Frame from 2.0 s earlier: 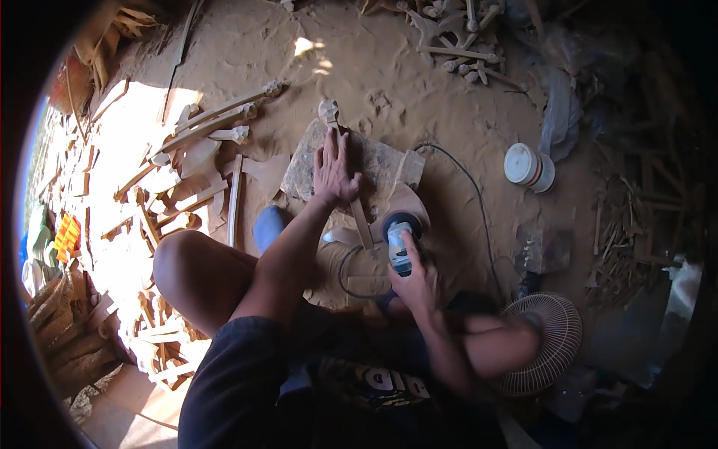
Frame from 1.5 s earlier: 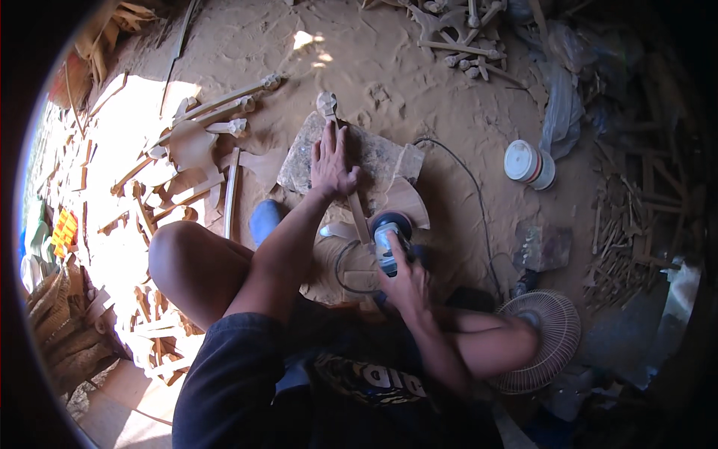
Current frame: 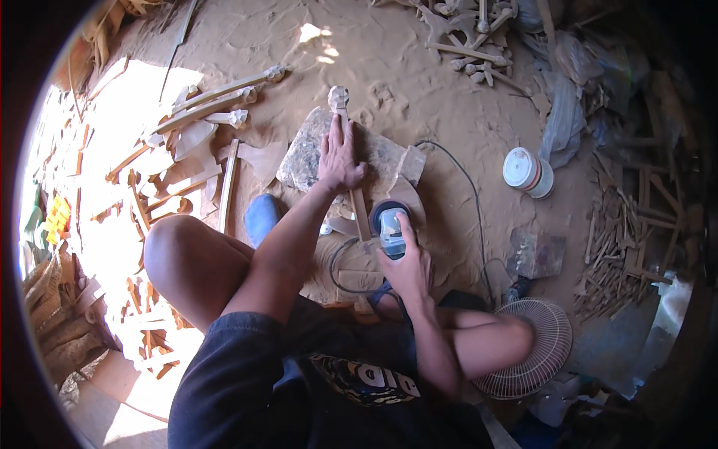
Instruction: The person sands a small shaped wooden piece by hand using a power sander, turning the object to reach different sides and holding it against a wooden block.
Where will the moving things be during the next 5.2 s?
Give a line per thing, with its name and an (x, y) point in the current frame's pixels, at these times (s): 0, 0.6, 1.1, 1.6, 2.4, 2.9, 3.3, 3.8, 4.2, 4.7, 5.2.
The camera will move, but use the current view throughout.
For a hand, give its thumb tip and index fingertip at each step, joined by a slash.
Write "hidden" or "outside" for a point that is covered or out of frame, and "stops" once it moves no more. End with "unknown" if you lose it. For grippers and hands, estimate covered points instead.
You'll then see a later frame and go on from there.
angle grinder sander: (393, 233) (414, 230) (403, 224) (410, 215) (416, 204) (434, 243) (432, 249) (468, 263) (474, 216) (432, 156) (434, 154)
wooden axe with knobbed handle: (355, 189) (352, 188) (355, 189) (354, 189) (354, 190) (353, 189) (355, 187) (359, 180) (347, 172) (355, 170) (354, 170)
right hand: (380, 251)/(401, 213) (403, 240)/(429, 208) (391, 240)/(415, 203) (400, 226)/(425, 192) (405, 210)/(429, 177) (421, 246)/(450, 226) (418, 251)/(450, 231) (459, 256)/(495, 245) (465, 209)/(498, 186) (408, 136)/(420, 107) (412, 131)/(423, 105)

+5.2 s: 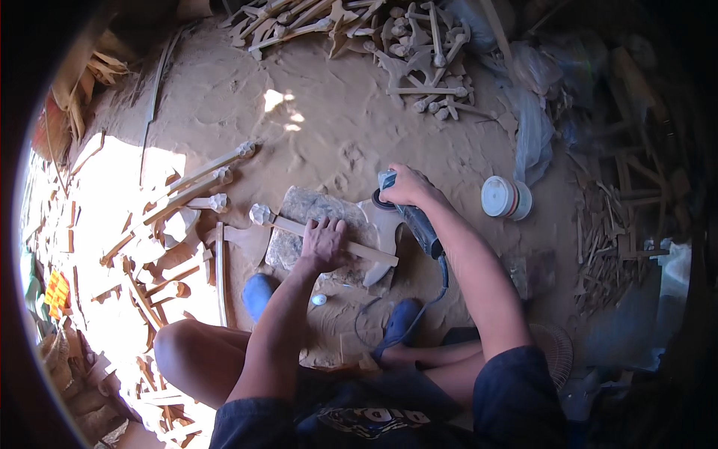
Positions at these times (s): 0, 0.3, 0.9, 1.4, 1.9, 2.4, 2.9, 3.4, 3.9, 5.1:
angle grinder sander: (412, 216) (435, 220) (499, 260) (495, 272) (390, 271) (370, 277) (370, 254) (356, 282) (350, 291) (398, 272)
wooden axe with knobbed handle: (339, 242) (340, 242) (331, 239) (314, 252) (313, 256) (321, 254) (318, 255) (309, 242) (308, 245) (305, 253)
left hand: (353, 258)/(341, 232) (351, 258)/(341, 231) (339, 254)/(332, 230) (310, 227)/(290, 221) (315, 219)/(312, 222) (324, 219)/(315, 215) (322, 216)/(314, 209) (319, 221)/(313, 215) (318, 221)/(311, 211) (316, 211)/(313, 216)
right hand: (387, 198)/(394, 166) (415, 201)/(429, 176) (496, 245)/(516, 220) (514, 248)/(505, 245) (388, 285)/(397, 238) (376, 296)/(361, 259) (381, 281)/(362, 241) (362, 300)/(354, 260) (356, 312)/(346, 274) (393, 291)/(396, 249)

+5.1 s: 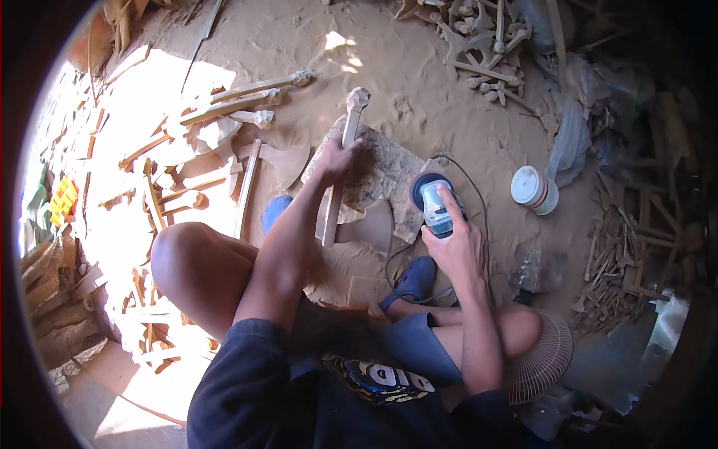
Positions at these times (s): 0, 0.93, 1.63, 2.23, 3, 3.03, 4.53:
angle grinder sander: (436, 209) (392, 215) (376, 219) (387, 213) (434, 197) (439, 197) (381, 212)
left hand: (361, 142)/(356, 148) (351, 131)/(345, 140) (354, 129)/(348, 138) (355, 130)/(349, 138) (354, 130)/(349, 139) (355, 130)/(349, 139) (371, 139)/(367, 138)
right hand: (427, 228)/(440, 185) (394, 241)/(387, 199) (380, 244)/(372, 203) (388, 243)/(378, 198) (429, 218)/(440, 174) (431, 218)/(446, 174) (387, 233)/(382, 190)

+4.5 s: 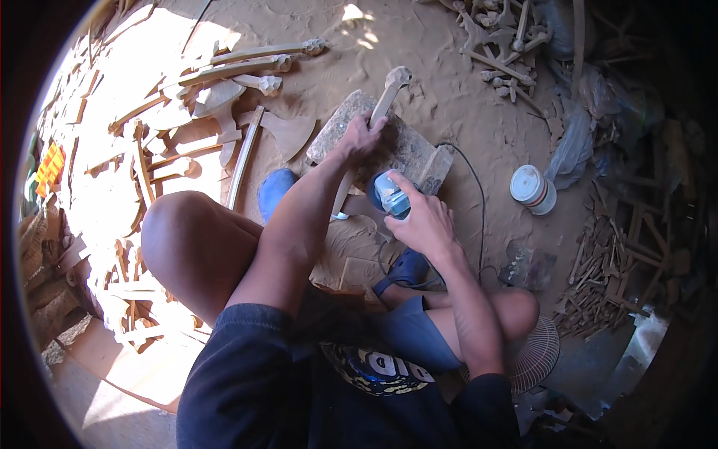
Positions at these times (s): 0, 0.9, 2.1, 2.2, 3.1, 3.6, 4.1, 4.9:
angle grinder sander: (393, 196) (385, 199) (477, 239) (470, 253) (441, 236) (440, 229) (448, 238) (426, 231)
left hand: (386, 119)/(380, 117) (385, 118)/(380, 116) (350, 111)/(353, 122) (354, 120)/(355, 127) (348, 128)/(347, 136) stops
right hand: (396, 218)/(396, 173) (384, 222)/(388, 176) (483, 226)/(501, 216) (476, 239)/(500, 232) (432, 228)/(461, 208) (429, 220)/(460, 199) (440, 228)/(473, 211) (410, 233)/(443, 200)

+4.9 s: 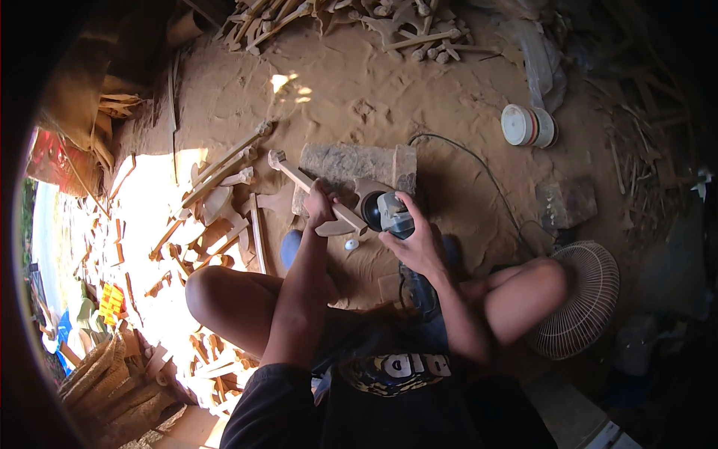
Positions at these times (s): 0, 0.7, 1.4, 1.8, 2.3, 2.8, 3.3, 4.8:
angle grinder sander: (398, 224) (399, 215) (406, 218) (397, 213) (408, 218) (446, 221) (547, 219) (535, 192)
wooden axe with knobbed handle: (331, 202) (330, 204) (329, 204) (330, 203) (329, 205) (330, 203) (314, 190) (171, 307)
left hand: (318, 178)/(321, 185) (317, 179)/(320, 188) (318, 180)/(320, 188) (320, 179)/(322, 187) (319, 181)/(321, 189) (328, 179)/(333, 188) (315, 167)/(310, 181) (139, 252)/(161, 261)
right hand: (384, 233)/(399, 191) (387, 223)/(400, 186) (392, 223)/(411, 185) (385, 219)/(400, 184) (398, 224)/(417, 186) (432, 213)/(461, 181) (568, 196)/(589, 179) (575, 168)/(550, 164)

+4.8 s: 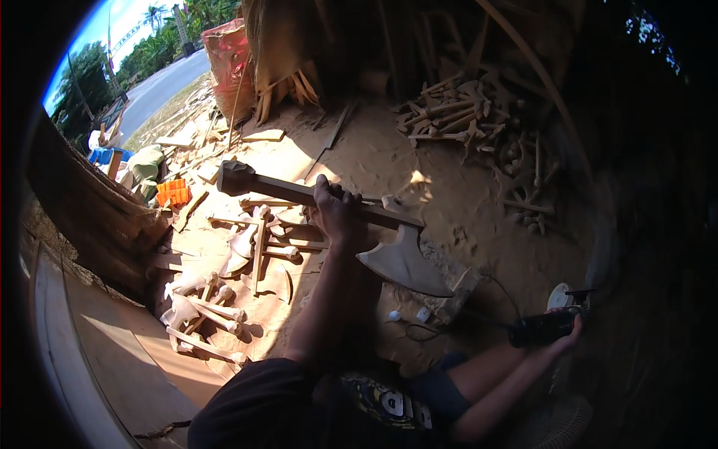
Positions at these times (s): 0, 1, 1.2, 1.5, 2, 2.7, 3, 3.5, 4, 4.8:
angle grinder sander: (547, 326) (547, 325) (542, 318) (546, 308) (553, 310) (569, 327) (562, 333) (571, 351) (549, 334) (484, 288)
wooden axe with knobbed handle: (342, 207) (195, 287) (204, 306) stops
wooden axe with curved blade: (259, 249) (259, 249) (259, 249) (259, 249) (259, 249) (259, 249) (259, 249) (270, 248) (317, 203) (404, 263)
left hand: (318, 177)/(330, 193) (188, 289)/(188, 283) (256, 300)/(250, 303) (324, 344)/(324, 340) (227, 394)/(276, 315) (272, 289)/(266, 288) (234, 291)/(227, 279) (267, 285)/(271, 281) (327, 212)/(327, 208) (404, 270)/(405, 264)
right hand: (582, 314)/(565, 308) (577, 312)/(562, 306) (578, 305)/(560, 296) (575, 294)/(560, 289) (584, 295)/(568, 289) (595, 314)/(579, 306) (586, 324)/(573, 315) (601, 335)/(588, 326) (581, 319)/(570, 309) (475, 282)/(497, 268)

